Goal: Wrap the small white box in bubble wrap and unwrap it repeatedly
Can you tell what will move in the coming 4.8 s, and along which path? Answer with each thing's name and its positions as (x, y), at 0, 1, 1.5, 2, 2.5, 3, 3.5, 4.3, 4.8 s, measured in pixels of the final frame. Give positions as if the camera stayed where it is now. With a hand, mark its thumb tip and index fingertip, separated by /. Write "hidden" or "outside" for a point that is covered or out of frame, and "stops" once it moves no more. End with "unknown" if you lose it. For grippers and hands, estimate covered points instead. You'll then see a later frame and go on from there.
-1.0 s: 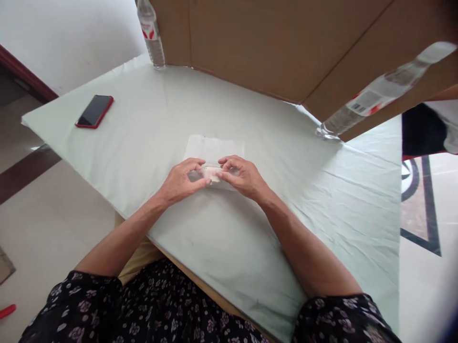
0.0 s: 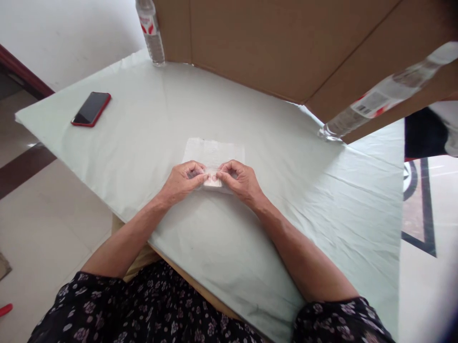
translucent bubble wrap sheet: (214, 165) (215, 165) (215, 166) (215, 165) (218, 165) (224, 168) (224, 168) (213, 167) (214, 168)
left hand: (209, 176)/(202, 178) (207, 177)/(202, 172) (190, 177)/(188, 167) (198, 178)/(190, 179) (200, 173)/(195, 170) (203, 182)/(211, 176) (212, 187)/(216, 180) (216, 186)/(219, 178) (218, 181)/(214, 164)
right hand: (218, 173)/(222, 176) (211, 187)/(211, 184) (213, 186)/(205, 180) (213, 184)/(204, 180) (212, 187)/(204, 177) (217, 188)/(212, 184) (239, 181)/(251, 165) (219, 178)/(225, 155) (228, 186)/(218, 158)

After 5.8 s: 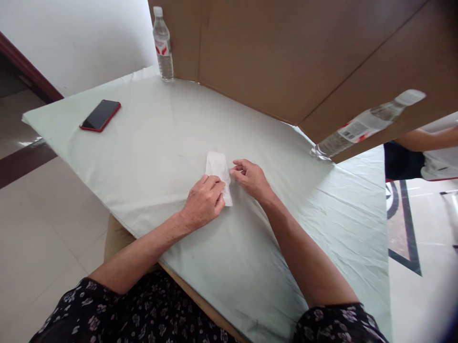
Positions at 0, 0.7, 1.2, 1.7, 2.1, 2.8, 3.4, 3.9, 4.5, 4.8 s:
small white box with red logo: hidden hidden hidden (219, 205) (219, 202) (216, 199) (215, 200) (214, 195) stops
translucent bubble wrap sheet: (218, 177) (220, 174) (222, 190) (221, 204) (219, 198) (216, 192) stops
left hand: (217, 193)/(225, 191) (217, 193)/(225, 187) (214, 191)/(210, 186) (210, 205)/(218, 189) (216, 193)/(212, 196) (215, 193)/(212, 172) (214, 195)/(214, 173) (214, 188)/(214, 184) (211, 185)/(215, 187) (210, 185)/(215, 187)
right hand: (231, 171)/(228, 163) (216, 162)/(219, 165) (220, 186)/(215, 189) (224, 207)/(215, 192) (223, 192)/(216, 187) (218, 191)/(222, 174) (219, 174)/(218, 167) (218, 182)/(217, 178) (218, 197)/(221, 175) (211, 202)/(213, 176)

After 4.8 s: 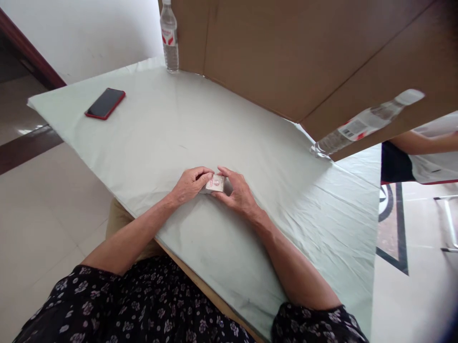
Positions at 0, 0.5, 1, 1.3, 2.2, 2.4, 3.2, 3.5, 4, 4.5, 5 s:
translucent bubble wrap sheet: (215, 184) (215, 182) (215, 183) (215, 184) (215, 184) (218, 185) (219, 174) (219, 173) (224, 171) (221, 170) (221, 168)
left hand: (212, 175)/(216, 177) (206, 180)/(209, 163) (207, 191)/(216, 164) (205, 191)/(213, 161) (215, 188)/(213, 162) (218, 191)/(215, 162) (217, 178)/(217, 166) (214, 174)/(216, 159) (208, 169)/(205, 159) (191, 168)/(190, 171) (204, 172)/(206, 154)
right hand: (212, 192)/(215, 167) (216, 193)/(223, 165) (217, 192)/(218, 169) (224, 185)/(221, 176) (223, 173)/(218, 176) (227, 162)/(224, 165) (234, 126)/(229, 131) (213, 166)/(223, 168) (242, 164)/(242, 170) (246, 164)/(245, 162) (235, 167)/(235, 161)

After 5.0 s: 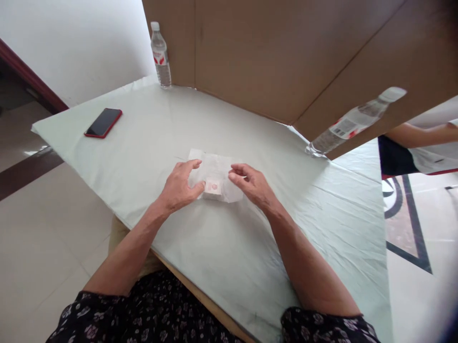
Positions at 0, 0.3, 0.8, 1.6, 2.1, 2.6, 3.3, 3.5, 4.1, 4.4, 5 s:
small white box with red logo: (213, 188) (213, 188) (213, 189) (273, 191) stops
translucent bubble wrap sheet: (215, 176) (215, 178) (214, 189) (213, 188) stops
left hand: (199, 182)/(201, 163) (193, 195)/(197, 165) (207, 215)/(209, 182) (206, 216)/(206, 181) (195, 209)/(193, 181) (191, 207)/(190, 181) (190, 207)/(189, 180) (190, 206)/(188, 180) (190, 205)/(188, 180) (190, 206)/(188, 180) (203, 208)/(205, 181)
right hand: (229, 175)/(229, 168) (231, 195)/(224, 186) (213, 195)/(212, 176) (213, 199)/(214, 178) (207, 201)/(214, 180) (207, 200)/(214, 180) (207, 201)/(214, 180) (207, 201)/(214, 179) (208, 200)/(212, 179) (210, 199)/(213, 179) (264, 195)/(270, 181)

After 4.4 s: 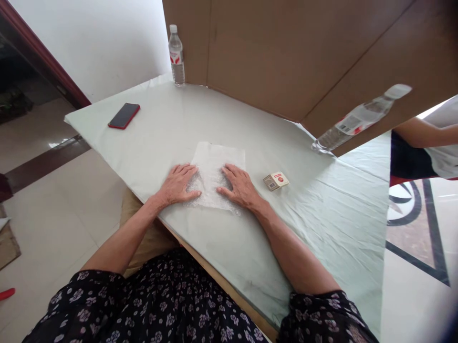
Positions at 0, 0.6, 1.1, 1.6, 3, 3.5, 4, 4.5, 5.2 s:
small white box with red logo: (276, 181) (274, 181) (219, 178) (217, 177) (219, 173) (220, 177) (217, 178) (213, 178) hidden
translucent bubble wrap sheet: (216, 177) (216, 177) (216, 177) (216, 177) (220, 164) (221, 167) (219, 169) stops
left hand: (199, 192)/(198, 170) (211, 194)/(213, 171) (209, 196)/(212, 165) (210, 195)/(212, 165) (214, 180)/(210, 173) (217, 172)/(213, 176) (213, 174)/(211, 177) (206, 176)/(203, 167) (203, 176)/(196, 176)
right hand: (217, 187)/(221, 169) (267, 185)/(274, 173) (219, 186)/(215, 170) (218, 185)/(214, 170) (226, 176)/(230, 180) (226, 177)/(230, 182) (228, 174)/(228, 176) (216, 186)/(210, 184) (216, 187)/(208, 181)

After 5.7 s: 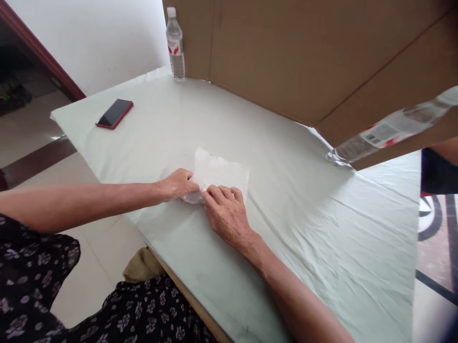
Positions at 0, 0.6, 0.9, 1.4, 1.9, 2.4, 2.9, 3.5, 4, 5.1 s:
small white box with red logo: hidden hidden (213, 197) (220, 201) hidden hidden hidden hidden hidden (210, 208)
translucent bubble wrap sheet: (217, 178) (224, 181) (226, 186) (226, 185) (221, 181) (216, 178) (217, 181) (216, 184) (219, 184) (211, 207)
left hand: (199, 189)/(196, 188) (202, 193)/(209, 192) (208, 195)/(211, 197) (212, 200)/(216, 198) (212, 200)/(219, 199) (211, 197)/(211, 188) (213, 197)/(217, 188) (213, 199)/(225, 187) (213, 198)/(223, 193) (203, 208)/(215, 193)
right hand: (210, 203)/(201, 196) (215, 205)/(205, 204) (244, 206)/(244, 199) (231, 196)/(249, 178) (222, 189)/(236, 172) (216, 207)/(218, 180) (224, 206)/(220, 177) (228, 188)/(223, 172) (218, 171)/(224, 171) (219, 212)/(209, 196)

